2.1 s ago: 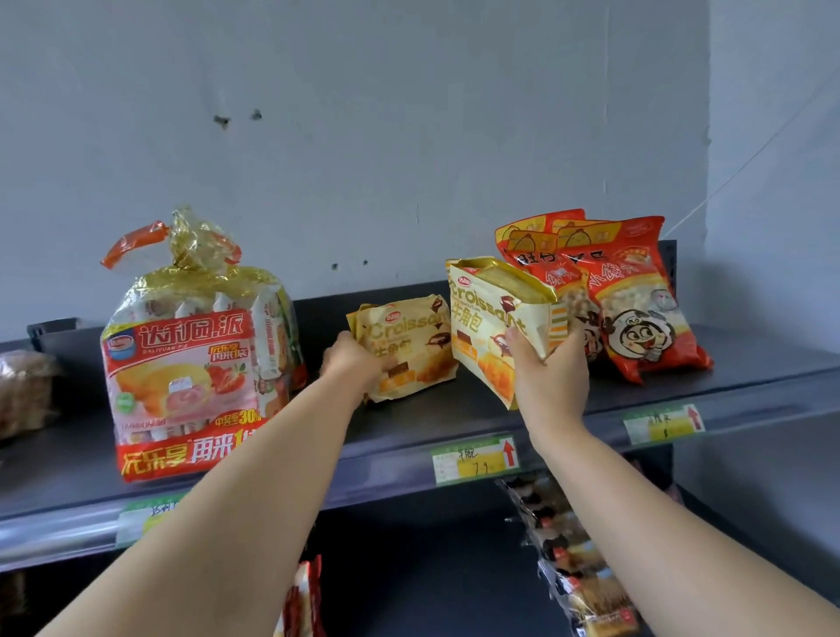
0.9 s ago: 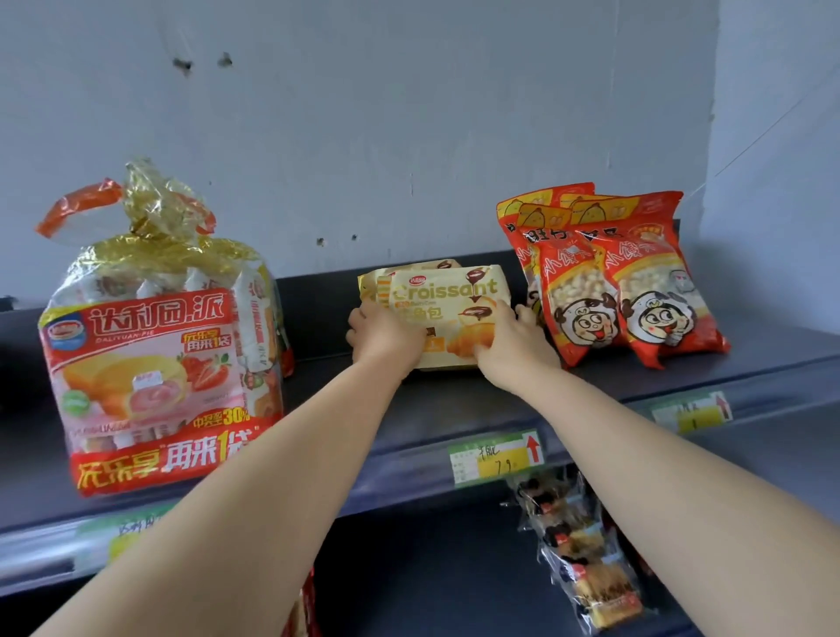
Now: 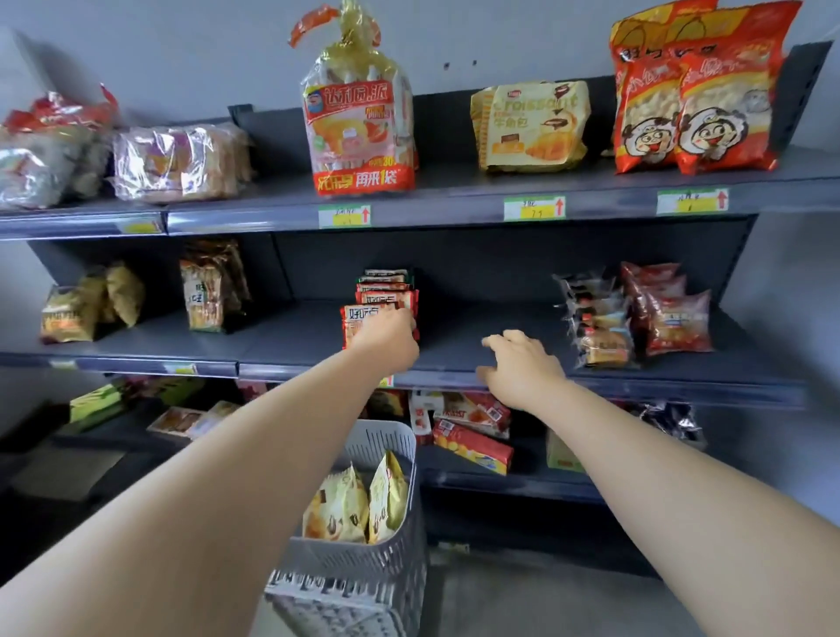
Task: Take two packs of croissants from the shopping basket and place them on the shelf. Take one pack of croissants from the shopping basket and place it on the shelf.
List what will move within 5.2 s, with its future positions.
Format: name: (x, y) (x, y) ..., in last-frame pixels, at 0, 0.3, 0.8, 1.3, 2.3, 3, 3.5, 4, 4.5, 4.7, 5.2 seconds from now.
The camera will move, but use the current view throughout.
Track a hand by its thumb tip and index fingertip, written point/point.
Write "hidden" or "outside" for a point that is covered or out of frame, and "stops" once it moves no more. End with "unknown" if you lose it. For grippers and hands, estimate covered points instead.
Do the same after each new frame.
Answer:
cream croissant pack: (387, 496) (387, 496) (387, 496) (377, 494) (369, 499) (332, 462) (361, 376) (465, 243) (517, 108) (509, 145) (518, 138)
cream croissant pack: (337, 506) (337, 506) (337, 506) (323, 487) (317, 471) (295, 458) stops
left hand: (401, 340)/(408, 328) (341, 410)/(341, 410) (313, 463)/(317, 459) (293, 492)/(296, 490) (312, 490)/(303, 484) (319, 458)/(316, 452) (345, 372)/(350, 368) (424, 257)/(436, 232) (485, 119)/(482, 104) (483, 146)/(478, 141) (441, 194)/(458, 163)
right hand: (480, 362)/(484, 335) (427, 434)/(437, 413) (379, 460)/(386, 449) (380, 480)/(398, 456) (370, 483)/(377, 466) (335, 437)/(357, 403) (394, 383)/(419, 352) (507, 248)/(548, 197) (528, 126)/(599, 54) (513, 169)/(551, 115) (461, 214)/(467, 180)

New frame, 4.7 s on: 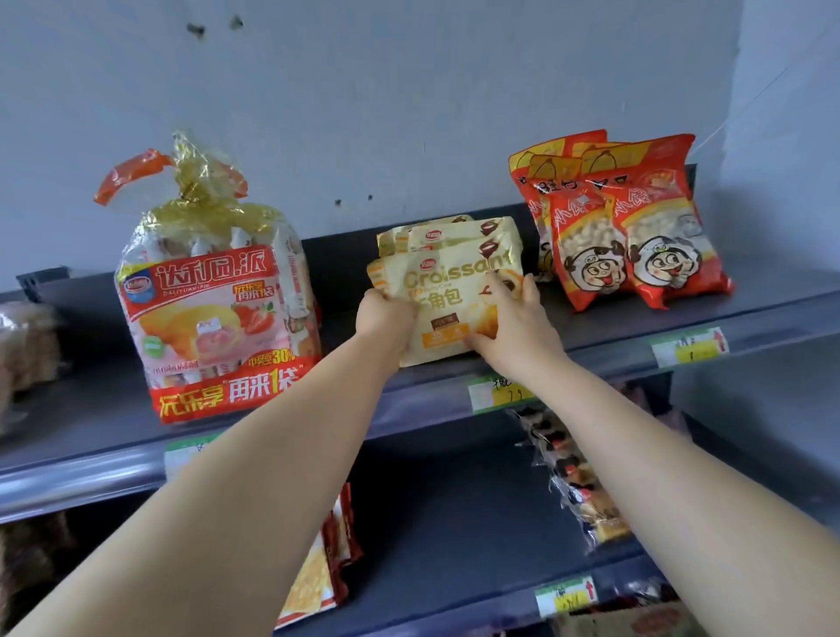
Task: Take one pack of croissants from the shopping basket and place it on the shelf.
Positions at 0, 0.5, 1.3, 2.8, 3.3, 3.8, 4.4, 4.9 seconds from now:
left hand: (412, 304)/(402, 296) (377, 403)/(395, 353) outside outside outside outside outside outside
right hand: (462, 332)/(493, 262) (412, 422)/(411, 372) outside outside outside outside outside outside

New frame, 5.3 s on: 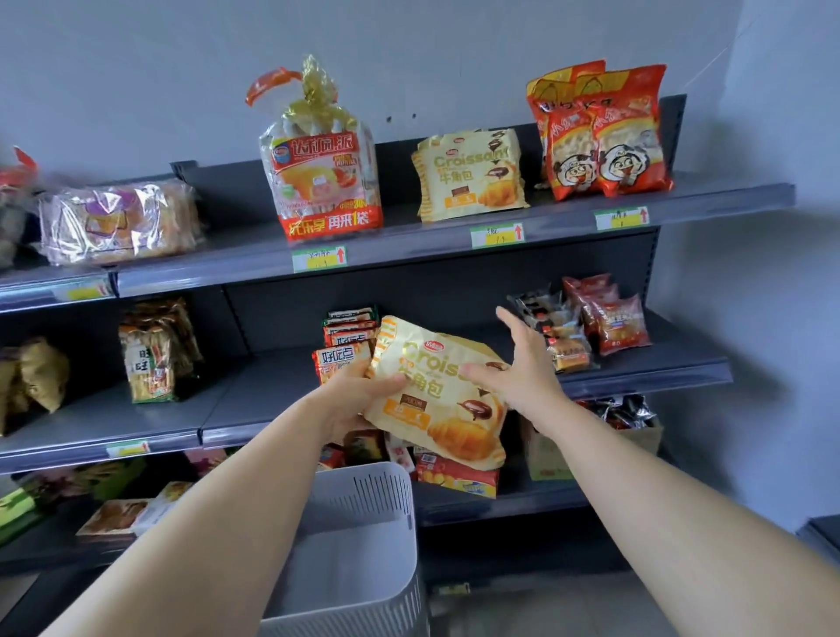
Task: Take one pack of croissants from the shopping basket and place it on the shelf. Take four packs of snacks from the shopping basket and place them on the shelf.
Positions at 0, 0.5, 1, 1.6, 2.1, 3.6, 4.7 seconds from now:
cream croissant pack: (437, 391) (422, 377) (450, 288) (493, 153) (491, 176) (481, 181) (481, 181)
left hand: (409, 380)/(402, 374) (393, 349)/(390, 353) (414, 273)/(413, 279) (474, 150)/(457, 156) (469, 185)/(441, 172) (33, 318)/(43, 306) (346, 236)/(348, 220)
right hand: (459, 364)/(492, 311) (443, 347)/(460, 326) (470, 296)/(519, 251) (506, 180)/(553, 109) (518, 194)/(525, 158) (153, 294)/(155, 254) (407, 237)/(411, 202)

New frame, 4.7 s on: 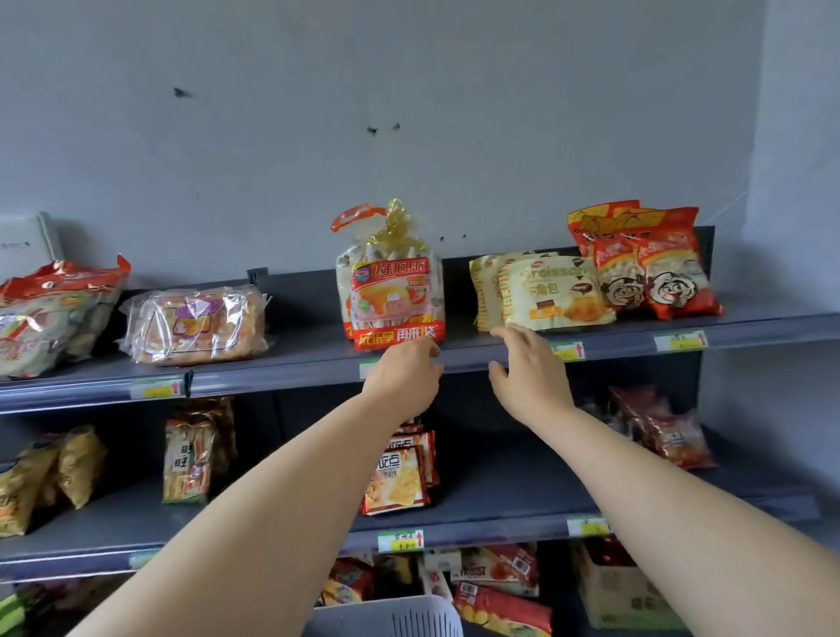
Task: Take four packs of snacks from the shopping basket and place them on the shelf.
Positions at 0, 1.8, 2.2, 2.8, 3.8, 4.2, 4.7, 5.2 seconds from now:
red cartoon snack bag: (672, 264) (697, 255) (685, 262) (693, 260) (685, 263) (675, 267) (671, 270) (655, 271)
red cartoon snack bag: (617, 269) (633, 273) (641, 264) (640, 265) (644, 223) (651, 208) stops
left hand: (437, 358)/(435, 342) (628, 270)/(596, 264) (625, 249)/(630, 255) (607, 269)/(596, 269) (633, 227)/(623, 251) (679, 245)/(647, 248) (683, 250)/(633, 245) (665, 259)/(628, 256)
right hand: (492, 361)/(494, 328) (688, 285)/(685, 271) (680, 287)/(690, 266) (682, 286)/(701, 264) (675, 275)/(692, 260) (670, 259)/(670, 253) (691, 221)/(659, 248) (663, 224)/(640, 247)

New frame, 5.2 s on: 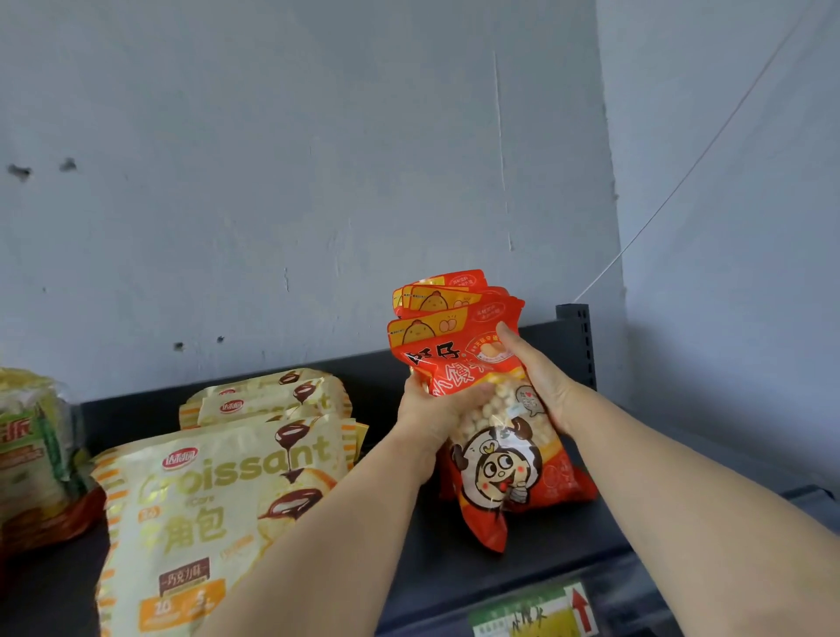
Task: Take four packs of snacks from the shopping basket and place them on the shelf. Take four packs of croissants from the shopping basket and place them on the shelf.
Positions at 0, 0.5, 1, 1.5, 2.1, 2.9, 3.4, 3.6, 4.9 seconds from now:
red cartoon snack bag: (486, 414) (487, 416) (476, 400) (470, 400) (491, 398) (485, 389) (487, 389) (492, 392) (492, 394)
left hand: (500, 390)/(452, 374) (485, 368)/(409, 342) (481, 504)/(421, 424) (489, 393)/(439, 413) (441, 343)/(424, 367) (452, 346)/(432, 366) (477, 354)/(443, 377) (472, 347)/(437, 368) (183, 540)/(120, 498)
right hand: (489, 323)/(469, 356) (499, 348)/(530, 337) (535, 480)/(555, 379) (482, 466)/(533, 393) (482, 477)/(539, 391) (481, 467)/(532, 373) (489, 477)/(549, 373) (490, 454)/(562, 362) (272, 561)/(325, 480)

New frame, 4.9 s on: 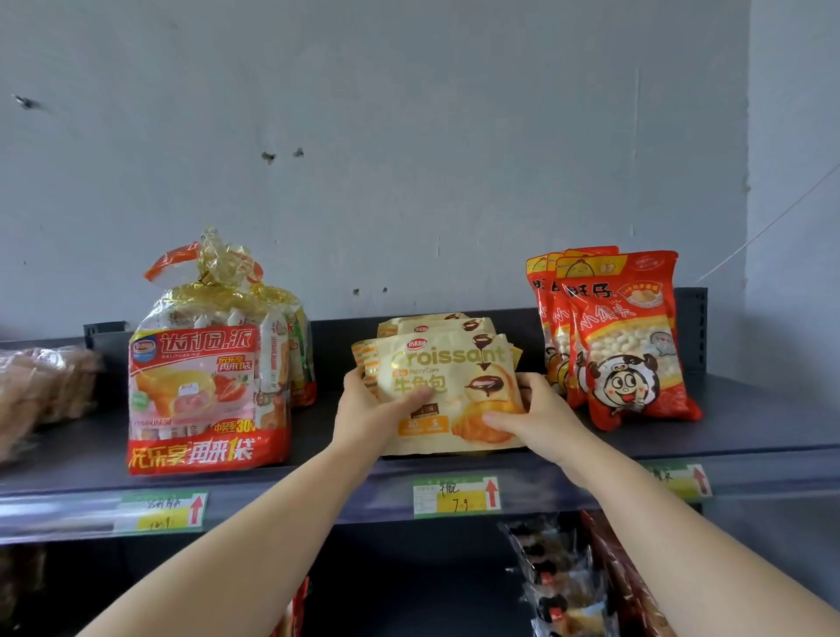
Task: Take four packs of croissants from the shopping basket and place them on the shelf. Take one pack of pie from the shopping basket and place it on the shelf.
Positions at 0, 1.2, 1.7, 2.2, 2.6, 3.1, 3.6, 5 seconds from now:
cream croissant pack: (364, 357) (369, 357) (359, 362) hidden hidden hidden hidden (313, 376)
cream croissant pack: (444, 394) (444, 383) (431, 383) (426, 385) (437, 382) (435, 383) (448, 377) (366, 381)
strawberry pie bag with gold top: (210, 381) (210, 381) (210, 381) (210, 381) (210, 381) (210, 381) (210, 381) (171, 375)
left hand: (430, 390)/(374, 369) (431, 398)/(389, 369) (350, 309)/(400, 339) (435, 309)/(415, 323) (456, 317)/(452, 321) (461, 354)/(448, 310) (404, 395)/(402, 331) (139, 410)/(122, 383)
right hand: (480, 414)/(503, 379) (477, 404)/(468, 360) (454, 404)/(507, 315) (419, 416)/(426, 328) (435, 414)/(440, 326) (448, 421)/(459, 335) (449, 432)/(457, 368) (182, 410)/(233, 372)

